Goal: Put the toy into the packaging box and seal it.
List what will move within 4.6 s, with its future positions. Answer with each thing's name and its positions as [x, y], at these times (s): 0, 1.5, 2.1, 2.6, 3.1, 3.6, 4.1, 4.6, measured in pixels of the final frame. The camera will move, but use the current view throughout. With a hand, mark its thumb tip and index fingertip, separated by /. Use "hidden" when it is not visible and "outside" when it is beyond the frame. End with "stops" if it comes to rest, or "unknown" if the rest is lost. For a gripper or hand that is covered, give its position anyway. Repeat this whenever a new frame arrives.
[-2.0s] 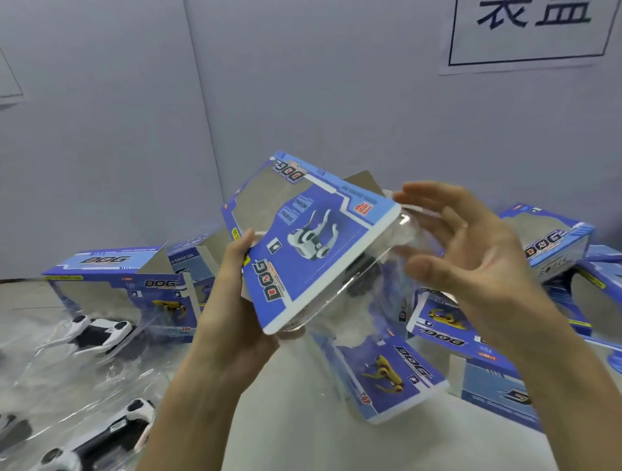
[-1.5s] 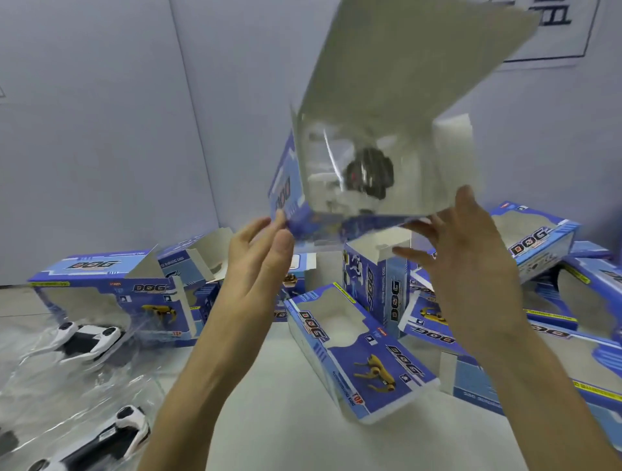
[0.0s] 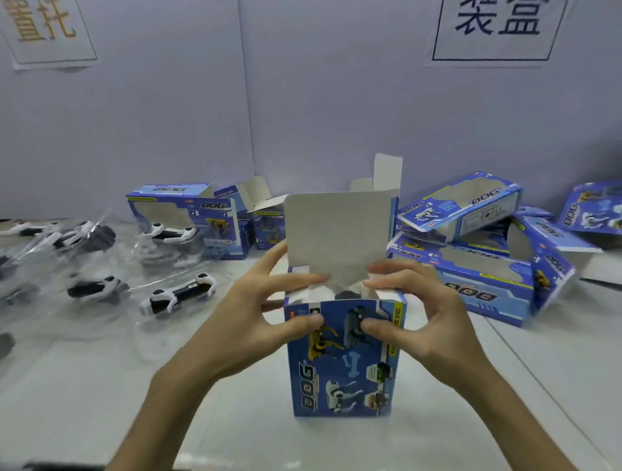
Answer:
blue DOG toy box: [344, 345] [353, 398] [356, 400] [355, 410] [355, 407] [358, 419] [364, 417] [366, 420]
left hand: [330, 314]/[337, 277] [435, 367]/[413, 290] [429, 367]/[394, 320] [430, 374]/[396, 328] [432, 372]/[403, 316] [412, 358]/[394, 318] [364, 413]/[371, 400] [365, 420]/[368, 413]
right hand: [358, 325]/[362, 287] [390, 293]/[406, 267] [388, 182]/[352, 210] unknown

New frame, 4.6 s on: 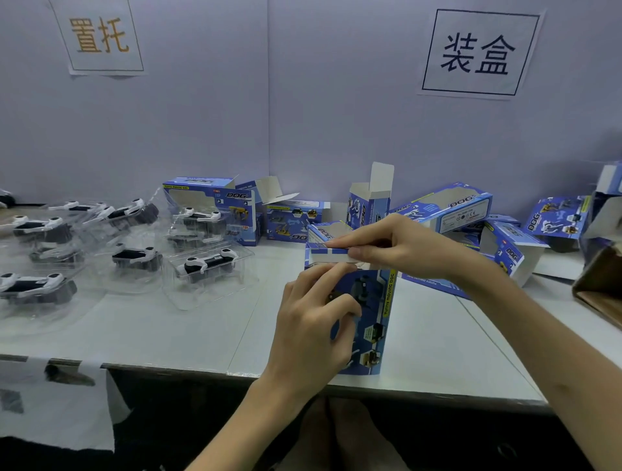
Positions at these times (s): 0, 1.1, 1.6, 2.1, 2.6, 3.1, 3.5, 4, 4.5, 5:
blue DOG toy box: [355, 311] [359, 313] [347, 313] [347, 315] [345, 314] [352, 314] [407, 319] outside hidden hidden
robot dog toy in clear tray: hidden hidden hidden hidden hidden hidden [395, 284] outside hidden hidden
blue DOG toy box: [437, 279] [437, 279] [437, 279] [437, 279] [437, 279] [437, 279] [437, 279] [437, 279] [466, 266] [450, 257]
left hand: [354, 307]/[356, 309] [359, 297]/[372, 263] [329, 269]/[326, 247] [319, 267]/[320, 256] [319, 266]/[319, 264] [342, 281]/[311, 225] [388, 367]/[417, 315] [364, 351]/[363, 302] [361, 351]/[363, 331] [361, 349]/[363, 338]
right hand: [347, 250]/[324, 241] [372, 258]/[375, 257] [378, 275]/[378, 267] [377, 275]/[377, 269] [375, 273]/[371, 263] [389, 272]/[383, 269] [453, 284]/[416, 300] outside [463, 290]/[488, 260] [485, 291]/[489, 287]

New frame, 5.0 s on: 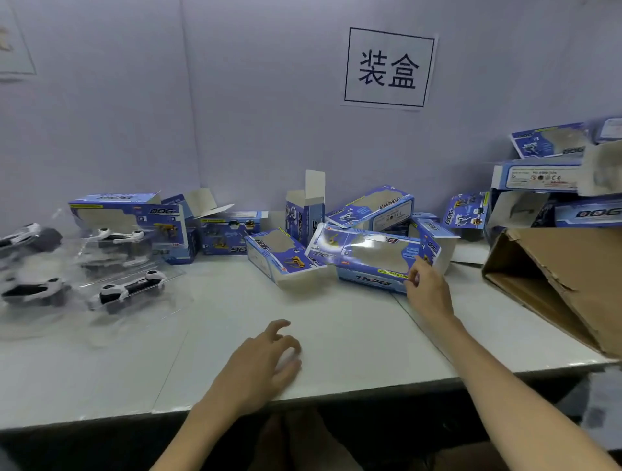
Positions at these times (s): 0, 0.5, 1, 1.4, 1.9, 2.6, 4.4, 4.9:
blue DOG toy box: [369, 258] [363, 264] [319, 235] [288, 278] [309, 291] [294, 297] hidden hidden
robot dog toy in clear tray: [131, 290] [131, 290] [131, 290] [131, 290] [131, 290] [131, 290] [147, 311] [104, 241]
left hand: [300, 358]/[303, 346] [300, 356]/[303, 347] [311, 367]/[301, 322] [282, 338]/[267, 297] [282, 345]/[259, 294] [275, 336]/[249, 290] unknown
right hand: [411, 284]/[414, 280] [395, 276]/[393, 272] [389, 247]/[376, 243] [341, 299]/[327, 296] [368, 274]/[363, 277] [361, 278]/[361, 285] [128, 342]/[154, 316] [112, 273]/[120, 252]

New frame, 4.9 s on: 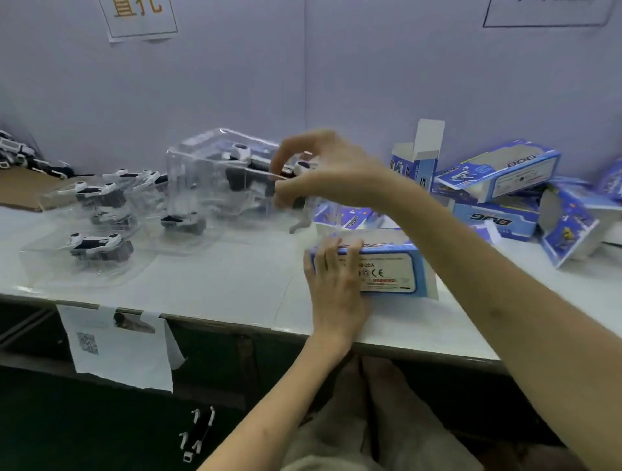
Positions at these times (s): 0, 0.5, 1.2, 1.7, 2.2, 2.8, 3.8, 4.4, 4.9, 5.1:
blue DOG toy box: hidden [346, 225] [378, 246] [391, 265] [382, 228] [388, 261] [392, 264] stops
robot dog toy in clear tray: [248, 175] [345, 198] [488, 233] [481, 267] [422, 216] [382, 210] hidden hidden hidden hidden

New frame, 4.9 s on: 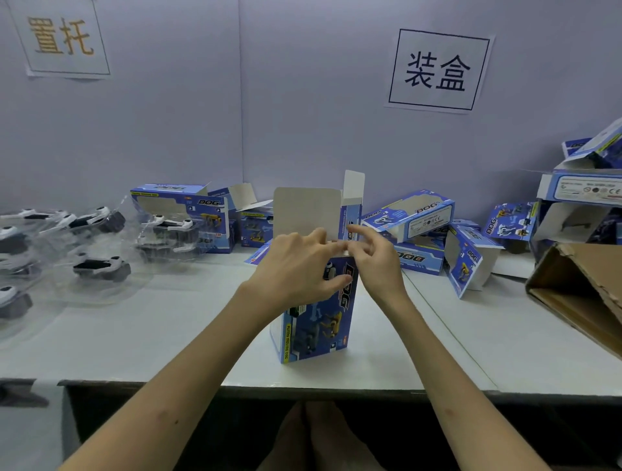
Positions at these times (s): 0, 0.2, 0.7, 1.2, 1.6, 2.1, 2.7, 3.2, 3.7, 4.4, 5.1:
blue DOG toy box: [316, 311] [316, 310] [313, 306] [312, 309] [313, 308] [312, 309] [313, 306] [316, 309] [313, 307] [305, 306] [304, 305]
left hand: [354, 269]/[352, 237] [352, 269]/[345, 247] [326, 272]/[341, 255] [329, 272]/[338, 261] [329, 266]/[343, 248] [330, 264]/[347, 247] [302, 288]/[311, 277] [301, 291]/[305, 268] [314, 290]/[318, 262] [294, 261]/[298, 249] [281, 261]/[285, 252]
right hand: [351, 240]/[345, 225] [347, 249]/[350, 225] [299, 193]/[296, 191] [307, 206]/[292, 180] [300, 198]/[305, 210] [300, 213]/[298, 216] [309, 249]/[284, 242] [316, 257]/[287, 247] [327, 251]/[324, 251] [332, 275]/[329, 246] [334, 273]/[327, 254]

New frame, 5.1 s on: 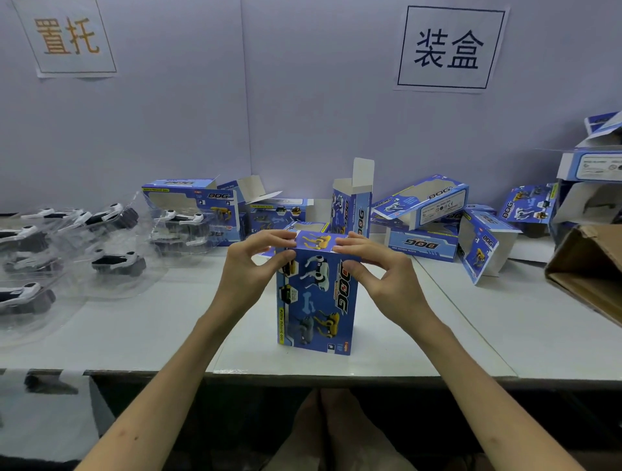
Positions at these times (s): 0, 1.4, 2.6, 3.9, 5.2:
blue DOG toy box: [316, 294] outside hidden hidden hidden
blue DOG toy box: [299, 229] [299, 229] [287, 226] [303, 194] [323, 180]
robot dog toy in clear tray: [183, 220] [183, 220] [183, 220] [190, 208] [294, 256]
left hand: [292, 251]/[295, 242] [332, 324]/[337, 319] [270, 261]/[263, 252] [237, 198]/[232, 189] [260, 240]/[264, 235]
right hand: [346, 262]/[338, 242] [443, 318]/[448, 300] [312, 257]/[315, 255] [338, 197]/[333, 197] [360, 163]/[353, 165]

